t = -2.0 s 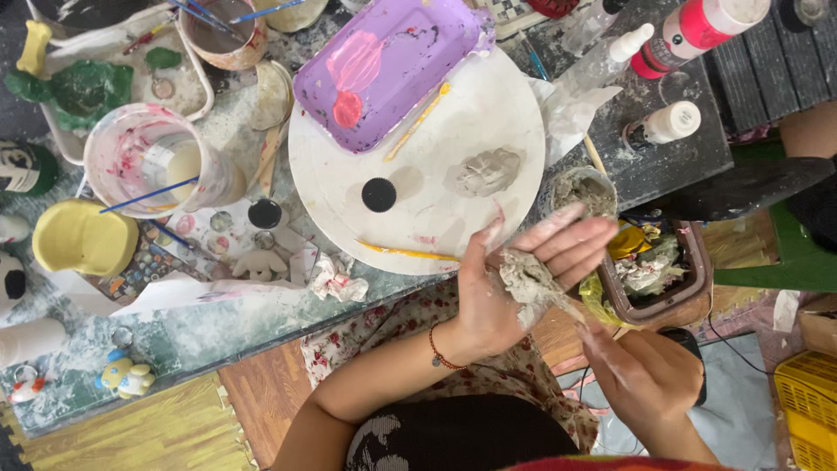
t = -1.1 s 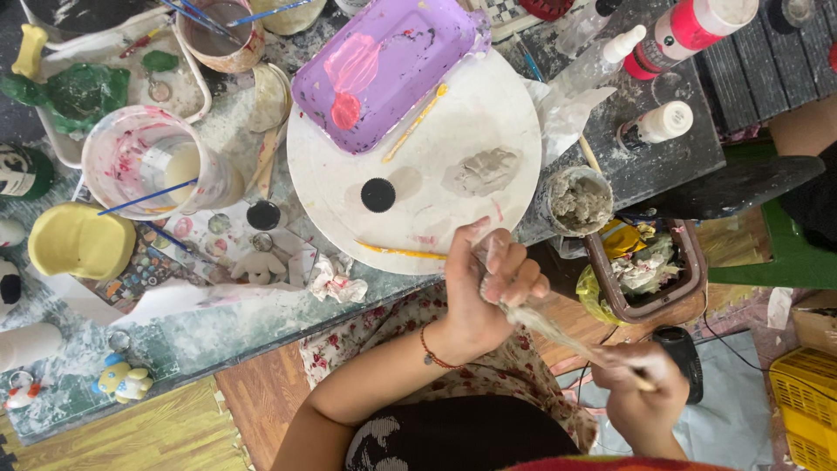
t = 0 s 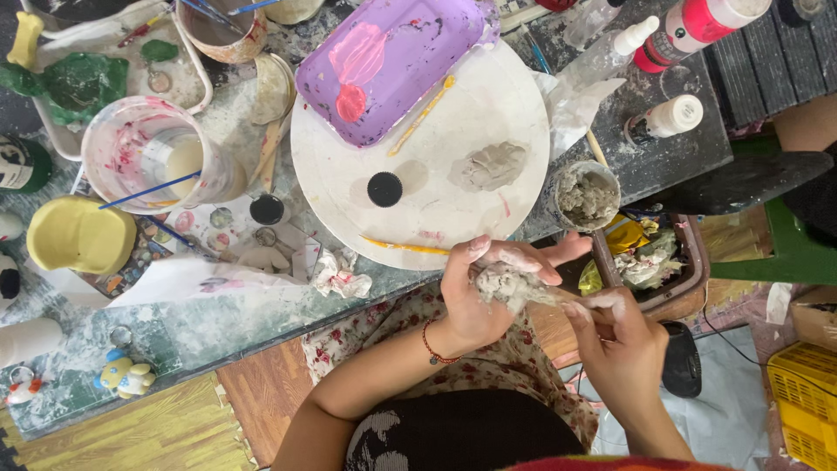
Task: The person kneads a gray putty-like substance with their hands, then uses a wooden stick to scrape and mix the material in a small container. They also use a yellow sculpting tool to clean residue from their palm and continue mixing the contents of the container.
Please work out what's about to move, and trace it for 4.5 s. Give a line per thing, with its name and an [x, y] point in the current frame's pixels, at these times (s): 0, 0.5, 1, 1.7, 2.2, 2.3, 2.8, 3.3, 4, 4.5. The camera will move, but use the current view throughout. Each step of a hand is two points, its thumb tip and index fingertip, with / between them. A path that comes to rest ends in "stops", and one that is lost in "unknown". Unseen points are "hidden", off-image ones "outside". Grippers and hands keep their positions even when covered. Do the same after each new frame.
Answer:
wooden stick: [565, 301] [560, 320] [560, 314] [605, 334] [550, 321] [546, 327] [560, 327] [564, 327] [566, 301] [640, 290]
lump of gray putty: [502, 283] [511, 281] [506, 290] [493, 270] [492, 275] [494, 273] [514, 284] [494, 274] [501, 285] [462, 269]
left hand: [479, 242]/[532, 280] [496, 237]/[523, 211] [460, 248]/[553, 254] [447, 217]/[500, 209] [421, 233]/[521, 215] [428, 227]/[518, 210] [481, 203]/[516, 247] [471, 202]/[515, 240] [507, 236]/[569, 275] [429, 221]/[478, 250]
right hand: [570, 305]/[588, 305] [580, 324]/[592, 324] [561, 312]/[572, 320] [618, 337]/[642, 344] [559, 340]/[578, 338] [548, 341]/[567, 335] [577, 358]/[600, 360] [593, 336]/[603, 325] [569, 303]/[594, 300] [657, 302]/[661, 307]

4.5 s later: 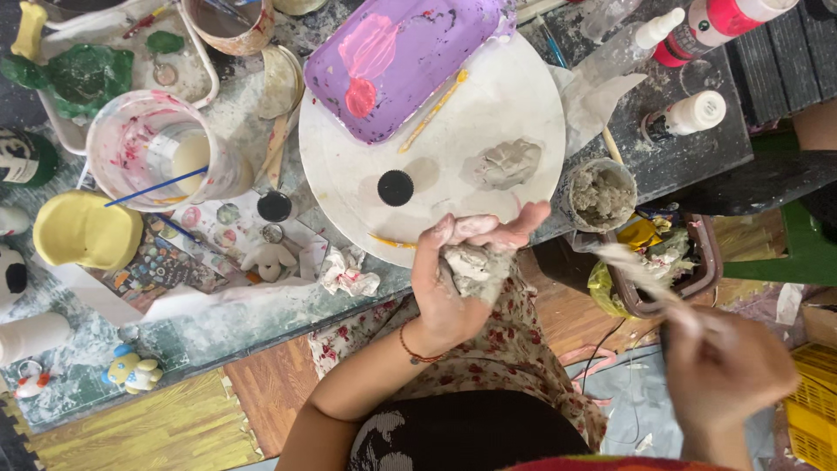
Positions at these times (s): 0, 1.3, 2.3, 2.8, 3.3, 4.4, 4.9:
wooden stick: [658, 290] [622, 218] [607, 221] [636, 220] [637, 218] [680, 202] [680, 202]
lump of gray putty: [476, 268] hidden hidden [540, 266] [547, 269] [511, 276] [543, 261]
left hand: [442, 218]/[493, 249] [566, 251]/[568, 202] [571, 244]/[570, 194] [531, 236]/[552, 204] [544, 243]/[548, 208] [505, 244]/[523, 218] [531, 213]/[582, 198]
right hand: [675, 304]/[679, 309] [634, 211]/[638, 224] [630, 233]/[625, 236] [663, 233]/[650, 245] [654, 219]/[649, 198] [548, 189]/[566, 176] [578, 259]/[591, 248]

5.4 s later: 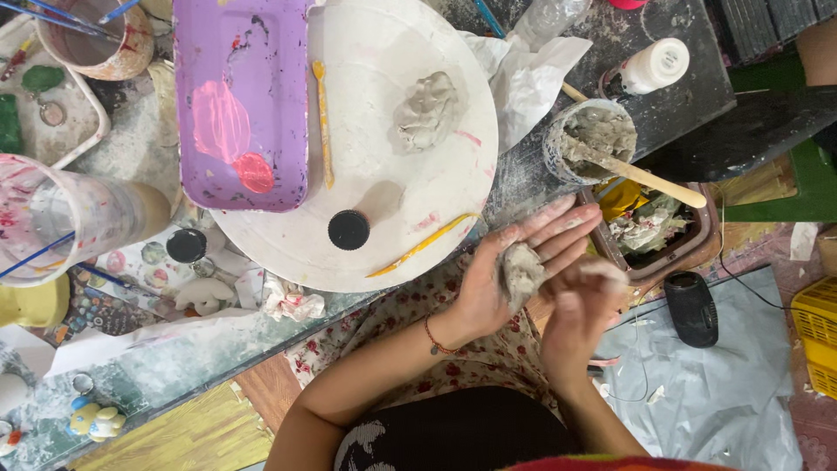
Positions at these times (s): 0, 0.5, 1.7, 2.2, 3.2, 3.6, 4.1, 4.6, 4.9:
lump of gray putty: [521, 271] [531, 285] [517, 274] [511, 270] [514, 269] [511, 268] [507, 276] [513, 269] [524, 271]
left hand: [513, 226]/[572, 201] [512, 240]/[597, 220] [447, 226]/[557, 207] [433, 224]/[546, 192] [474, 223]/[558, 189] [471, 221]/[551, 186] [487, 232]/[570, 213] [480, 218]/[559, 198] [522, 235]/[552, 189]
right hand: [558, 281]/[586, 259] [520, 297]/[528, 265] [514, 282]/[510, 267] [508, 277]/[504, 264] [518, 274]/[516, 246] [510, 274]/[508, 252] [515, 271]/[499, 240] [507, 268]/[504, 251] [508, 274]/[504, 246]

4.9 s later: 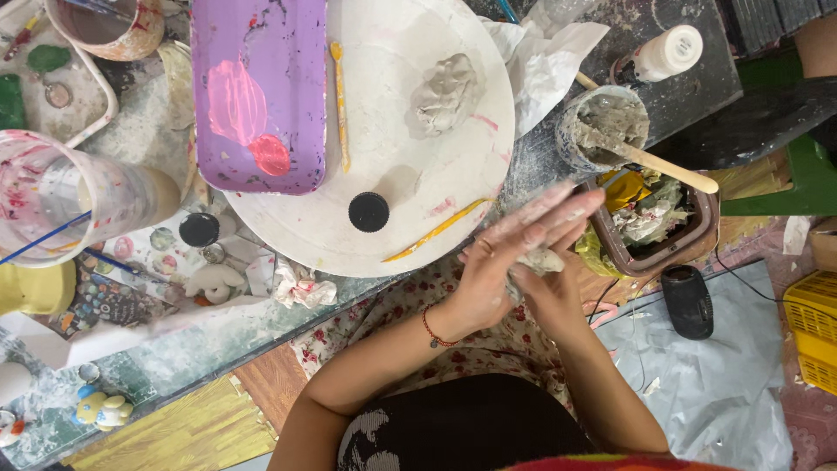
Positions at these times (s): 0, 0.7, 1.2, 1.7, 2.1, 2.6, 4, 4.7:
lump of gray putty: [536, 263] [522, 268] [522, 268] [520, 271] [526, 270] [519, 270] [515, 268] [519, 275]
left hand: [539, 226]/[570, 180] [500, 220]/[581, 205] [509, 222]/[581, 205] [512, 221]/[589, 201] [503, 217]/[595, 209] [500, 222]/[580, 191] [479, 223]/[580, 203] [492, 219]/[583, 201]
right hand: [518, 266]/[514, 238] [517, 277]/[524, 247] [521, 271]/[519, 242] [529, 269]/[536, 224] [525, 271]/[529, 249] [546, 260]/[524, 224] [509, 280]/[512, 246] [523, 272]/[524, 240]

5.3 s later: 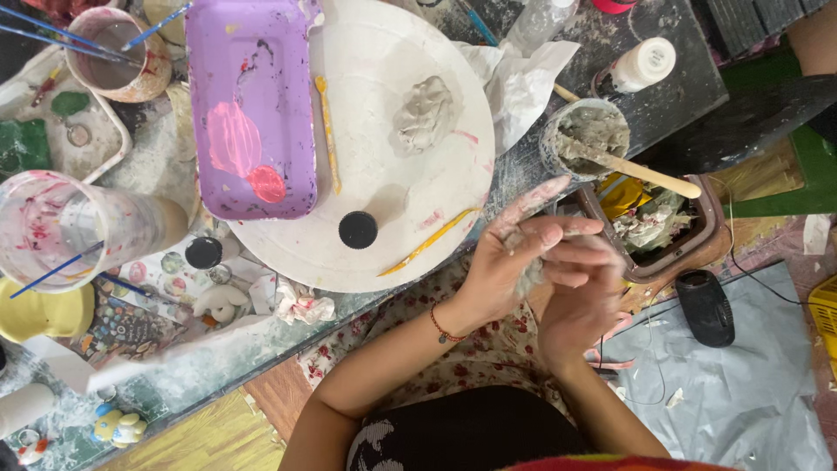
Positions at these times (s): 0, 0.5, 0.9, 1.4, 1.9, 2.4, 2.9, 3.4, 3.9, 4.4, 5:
wooden stick: [637, 171] [640, 171] [696, 192] [660, 198] [659, 208] [663, 193] [647, 183] [644, 183] [644, 183] [644, 183] [637, 173]
lump of gray putty: [526, 266] [573, 172] [628, 131] [598, 146] hidden hidden hidden hidden hidden hidden hidden
left hand: [543, 234]/[560, 189] [527, 147]/[573, 64] [587, 122]/[585, 27] [577, 100]/[603, 7] [541, 80]/[656, 38] [594, 148]/[596, 83] [581, 190]/[594, 118] [493, 147]/[570, 101] [487, 219]/[524, 119] [562, 207]/[569, 116] [599, 190]/[564, 90]
right hand: [614, 279]/[583, 244] [657, 208]/[675, 163] [798, 258]/[728, 235] [752, 241]/[713, 206] [664, 261]/[646, 239] [755, 213]/[705, 186] [757, 225]/[677, 200] [671, 215]/[702, 170] [601, 239]/[602, 246] [588, 182]/[645, 158] [650, 186]/[629, 176]

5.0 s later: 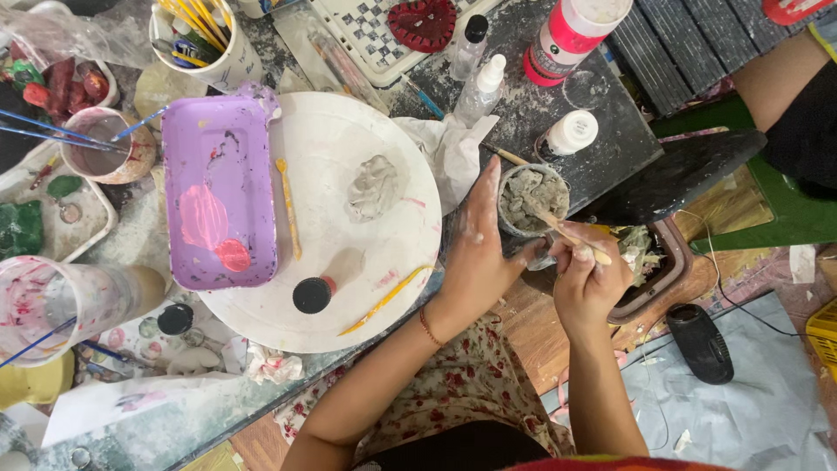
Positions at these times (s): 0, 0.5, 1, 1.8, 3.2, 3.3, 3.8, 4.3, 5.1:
wooden stick: [565, 232] [583, 229] stops
small cup of gray putty: [532, 201] [537, 201] [534, 200] [528, 198] [534, 198] [535, 200] [537, 197] [536, 198] [435, 264]
left hand: [538, 245]/[491, 162] [539, 247]/[496, 164] [533, 240]/[493, 166] [542, 238]/[487, 170] [537, 240]/[489, 167] [533, 236]/[489, 168] [531, 228]/[490, 165] [542, 239]/[495, 165] [451, 361]/[437, 316]
right hand: [583, 240]/[567, 230] [546, 242]/[607, 211] [534, 224]/[588, 206] [560, 251]/[622, 245] [529, 238]/[607, 212] [529, 231]/[595, 209] [530, 226]/[591, 200] [543, 253]/[604, 224] [541, 282]/[529, 272]

